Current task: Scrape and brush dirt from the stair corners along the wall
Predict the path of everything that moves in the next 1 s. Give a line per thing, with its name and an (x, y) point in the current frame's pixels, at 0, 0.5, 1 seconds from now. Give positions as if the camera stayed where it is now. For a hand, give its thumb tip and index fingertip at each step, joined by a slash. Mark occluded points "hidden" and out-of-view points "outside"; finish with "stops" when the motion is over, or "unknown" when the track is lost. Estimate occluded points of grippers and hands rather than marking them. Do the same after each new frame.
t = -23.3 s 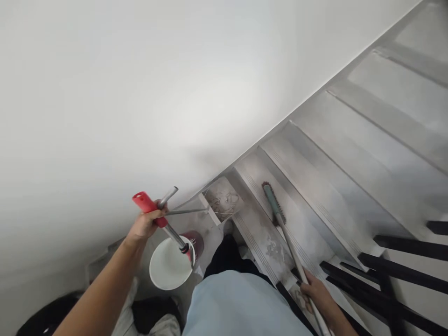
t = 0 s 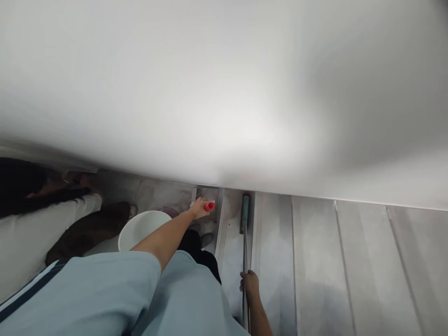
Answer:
right hand: (241, 273)/(244, 273) (245, 261)/(247, 263) (250, 253)/(253, 254)

